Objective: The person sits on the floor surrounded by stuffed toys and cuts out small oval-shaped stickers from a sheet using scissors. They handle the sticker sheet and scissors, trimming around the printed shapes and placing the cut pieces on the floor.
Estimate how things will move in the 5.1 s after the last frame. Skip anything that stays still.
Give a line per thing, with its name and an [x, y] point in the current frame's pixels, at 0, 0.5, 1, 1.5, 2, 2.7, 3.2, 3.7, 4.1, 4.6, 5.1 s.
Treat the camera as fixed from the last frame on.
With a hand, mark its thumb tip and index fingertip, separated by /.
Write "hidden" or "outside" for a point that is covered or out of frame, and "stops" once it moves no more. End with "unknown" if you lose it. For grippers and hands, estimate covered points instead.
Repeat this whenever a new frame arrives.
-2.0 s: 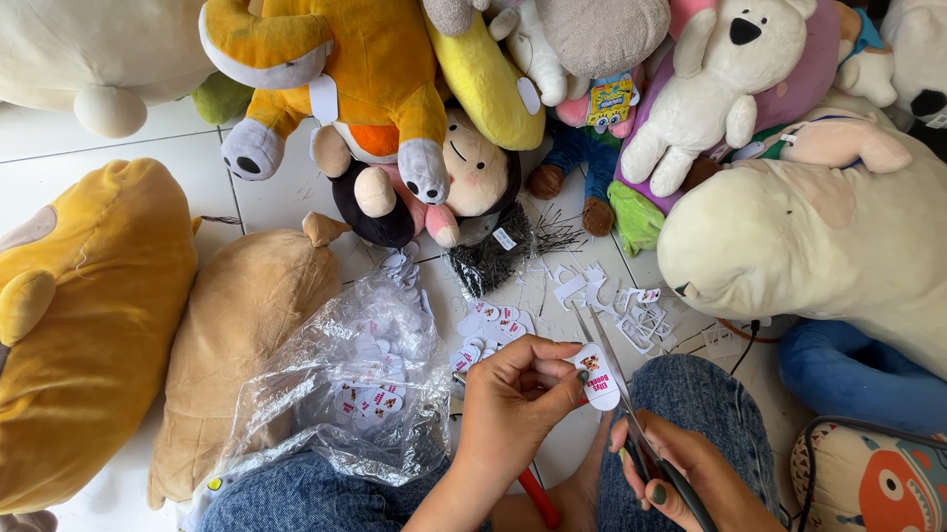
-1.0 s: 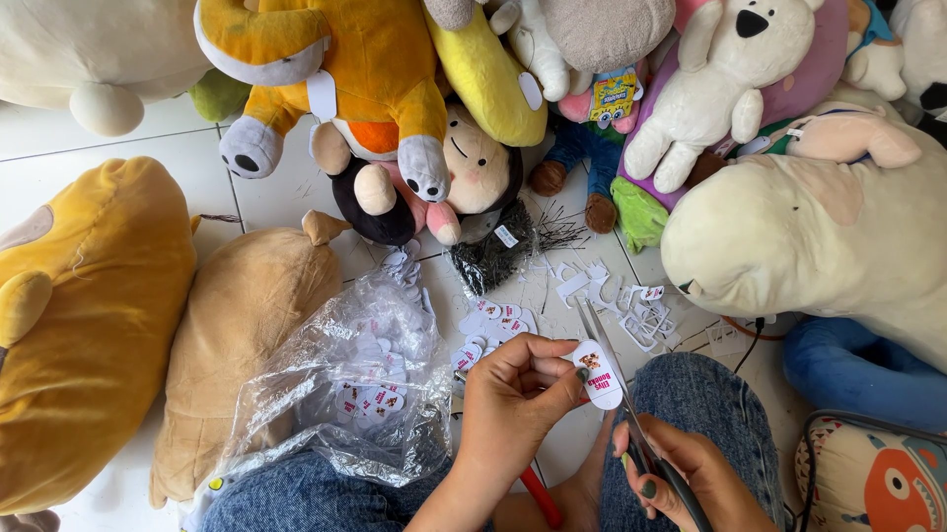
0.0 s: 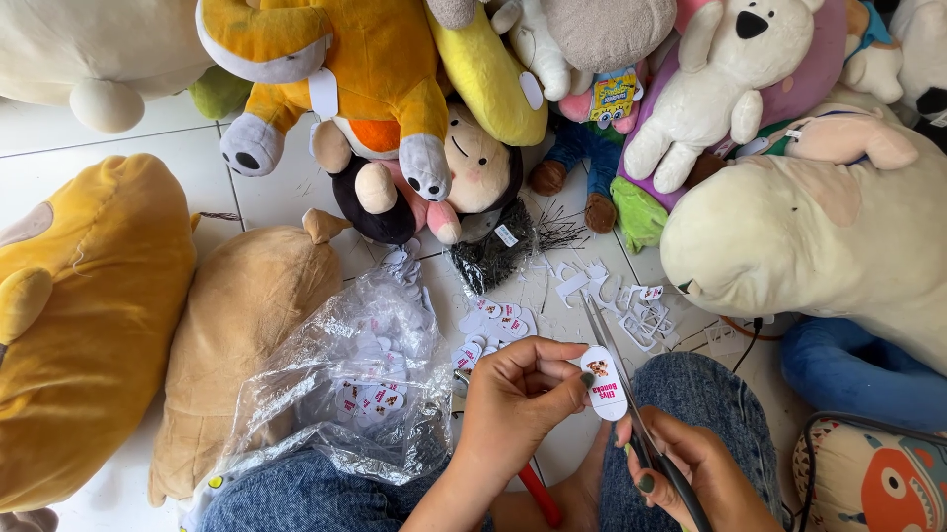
white oval printed tag: [604, 383] [602, 383] [606, 388] [599, 389] [600, 389] [602, 389] [598, 392] stops
right hand: [629, 458]/[618, 446] [635, 428]/[623, 441] [631, 445]/[621, 443] [637, 426]/[622, 431] [644, 418]/[614, 428] [631, 454]/[617, 441] [643, 428]/[624, 439] [642, 401]/[621, 434] [643, 408]/[625, 435] [639, 414]/[622, 439] [631, 467]/[617, 439]

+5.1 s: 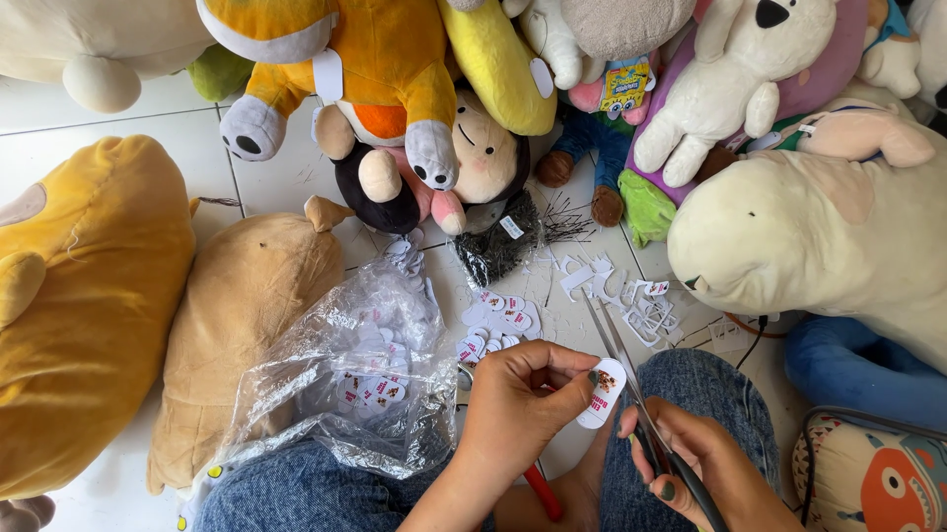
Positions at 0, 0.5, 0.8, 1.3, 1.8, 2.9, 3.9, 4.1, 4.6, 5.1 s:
left hand: [588, 379]/[597, 370] [585, 380]/[594, 369] [587, 381]/[594, 368] [589, 381]/[596, 370] [587, 381]/[596, 373] [594, 371]/[597, 365] [589, 382]/[596, 376] [587, 383]/[597, 380] [586, 383]/[596, 379] [584, 380]/[535, 352]
right hand: [636, 467]/[621, 437] [644, 399]/[617, 429] [641, 407]/[619, 438] [641, 416]/[623, 438] [645, 402]/[621, 435] [650, 408]/[631, 432] [653, 409]/[627, 440] [649, 410]/[627, 445] [647, 439]/[632, 454] [650, 411]/[632, 448]

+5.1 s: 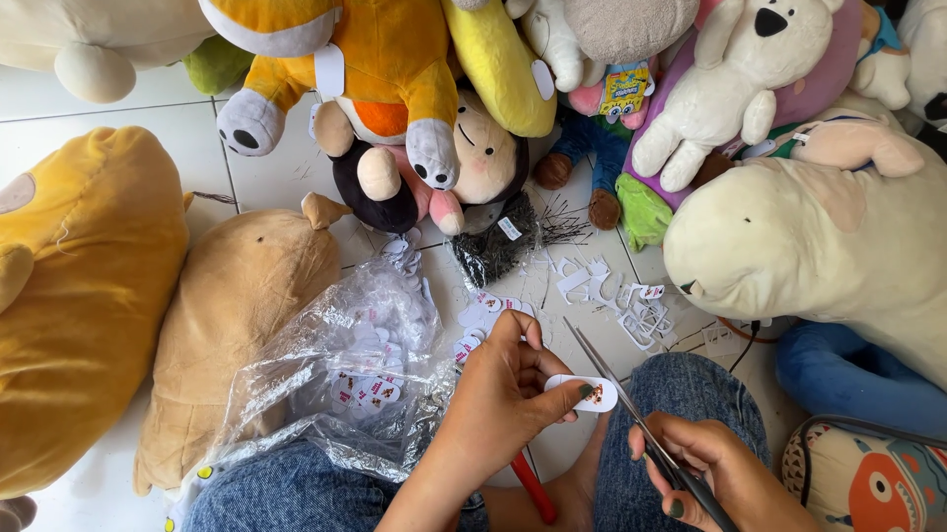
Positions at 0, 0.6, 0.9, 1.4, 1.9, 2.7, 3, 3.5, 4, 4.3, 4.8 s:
black-handled scissors: [641, 427] [639, 429] [655, 401] [590, 380] [557, 382] [540, 326] [544, 339] [578, 341] [572, 335] stops
white oval printed tag: [583, 393] [579, 396] [576, 376] [545, 320] [538, 316] [425, 384] [332, 465] hidden hidden hidden hidden
red-handled hole punch pliers: [524, 468] [524, 468] [524, 468] [524, 468] [524, 468] [524, 468] [524, 468] [524, 468] [543, 514] [534, 501] outside
left hand: [584, 386]/[535, 357] [581, 387]/[532, 358] [572, 371]/[574, 355] [469, 312]/[536, 299] [460, 306]/[515, 281] [428, 391]/[443, 383] [330, 474]/[337, 451] [298, 446]/[301, 409] [502, 474]/[482, 481] [503, 468]/[488, 464] [572, 484]/[551, 448]
right hand: [647, 418]/[629, 454] [644, 454]/[638, 470] [650, 423]/[633, 421] [571, 407]/[569, 394] [550, 403]/[554, 386] [545, 367]/[555, 343] [562, 361]/[560, 342] [562, 395]/[560, 360] [538, 395]/[525, 381] [539, 409]/[520, 384] [574, 464]/[563, 418]

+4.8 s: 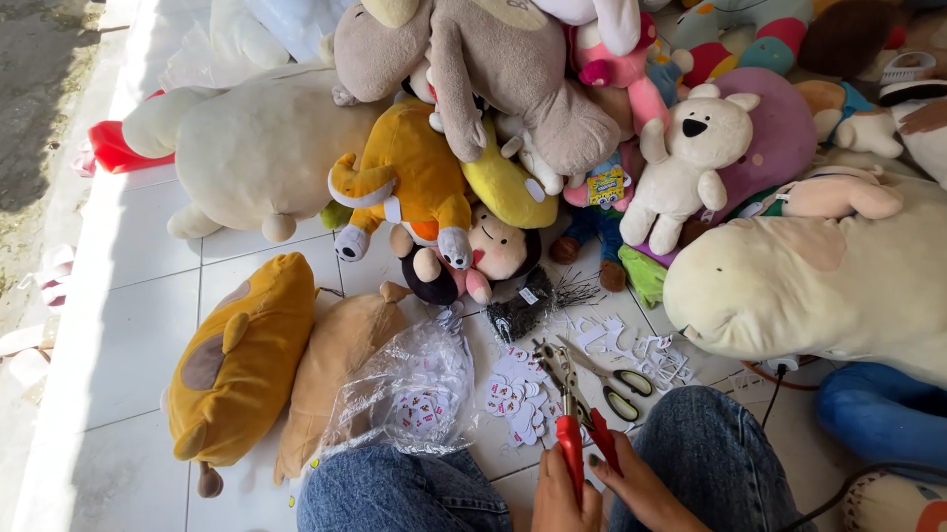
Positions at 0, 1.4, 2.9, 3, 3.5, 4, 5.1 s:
red-handled hole punch pliers: [573, 414] [614, 427] stops
left hand: [586, 474]/[571, 451] [520, 441]/[531, 414] [485, 419]/[493, 373] [487, 414]/[490, 369] [500, 410]/[504, 372] [487, 425]/[485, 389] [506, 403]/[512, 413]
right hand: [589, 461]/[588, 434] [605, 468]/[587, 446] [612, 463]/[589, 451] [612, 463]/[590, 449] [614, 462]/[591, 452] stops

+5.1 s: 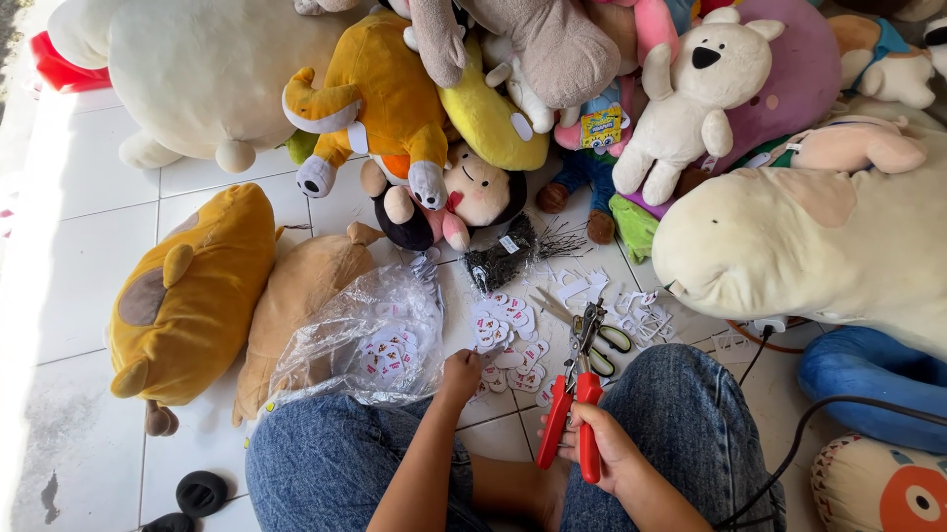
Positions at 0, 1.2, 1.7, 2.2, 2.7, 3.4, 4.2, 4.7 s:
red-handled hole punch pliers: [577, 381] [577, 383] [578, 383] [577, 381] [571, 382] [551, 399] stops
white oval printed tag: hidden hidden hidden [473, 354] [488, 337] [484, 327] [487, 313] [489, 308]
left hand: [472, 357]/[478, 367] [479, 367]/[478, 346] [472, 350]/[470, 353] [475, 349]/[471, 356] [484, 334]/[481, 337] [487, 332]/[485, 313] [485, 317]/[495, 319] [484, 312]/[490, 303]
right hand: [570, 421]/[553, 415] [571, 420]/[558, 414] [573, 420]/[560, 413] [572, 419]/[555, 411] [568, 420]/[547, 414] [545, 427]/[531, 413] [538, 423]/[537, 423] [538, 427]/[534, 422]

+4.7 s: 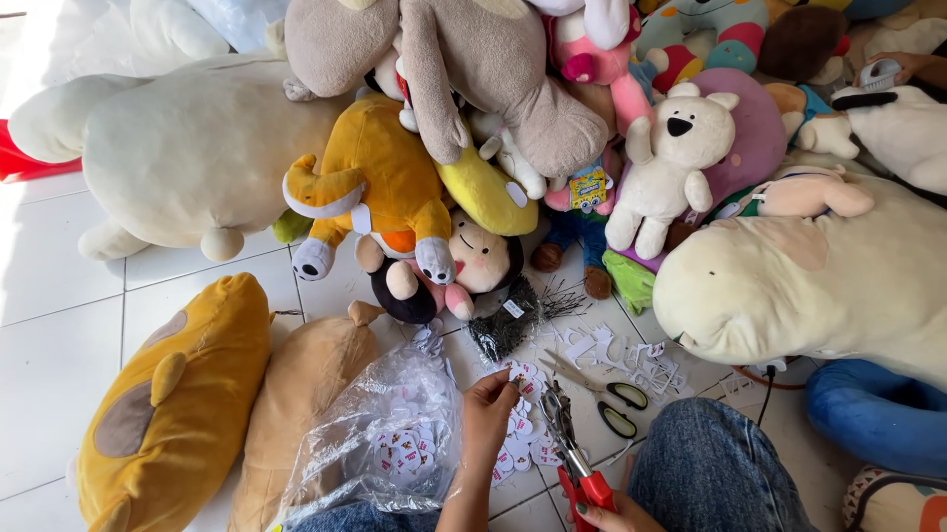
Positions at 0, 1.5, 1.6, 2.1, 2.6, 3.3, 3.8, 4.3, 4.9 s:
red-handled hole punch pliers: [577, 464] [572, 468] [573, 468] [574, 474] [573, 469] [591, 449] stops
white oval printed tag: [516, 378] [519, 383] [519, 384] [525, 385] [513, 380] [424, 449] hidden hidden hidden
left hand: [513, 383]/[516, 373] [512, 387]/[516, 375] [512, 387]/[517, 375] [521, 384]/[522, 379] [510, 384]/[518, 384] [432, 461]/[421, 443] [405, 463]/[412, 440] [475, 470]/[483, 438] [490, 455]/[484, 434]
right hand: [578, 497]/[567, 490] [578, 500]/[566, 494] [579, 501]/[567, 495] [574, 515]/[571, 519] [578, 502]/[555, 492] [584, 495]/[567, 468] [587, 497]/[566, 463] [594, 499]/[569, 475] [594, 501]/[569, 475]

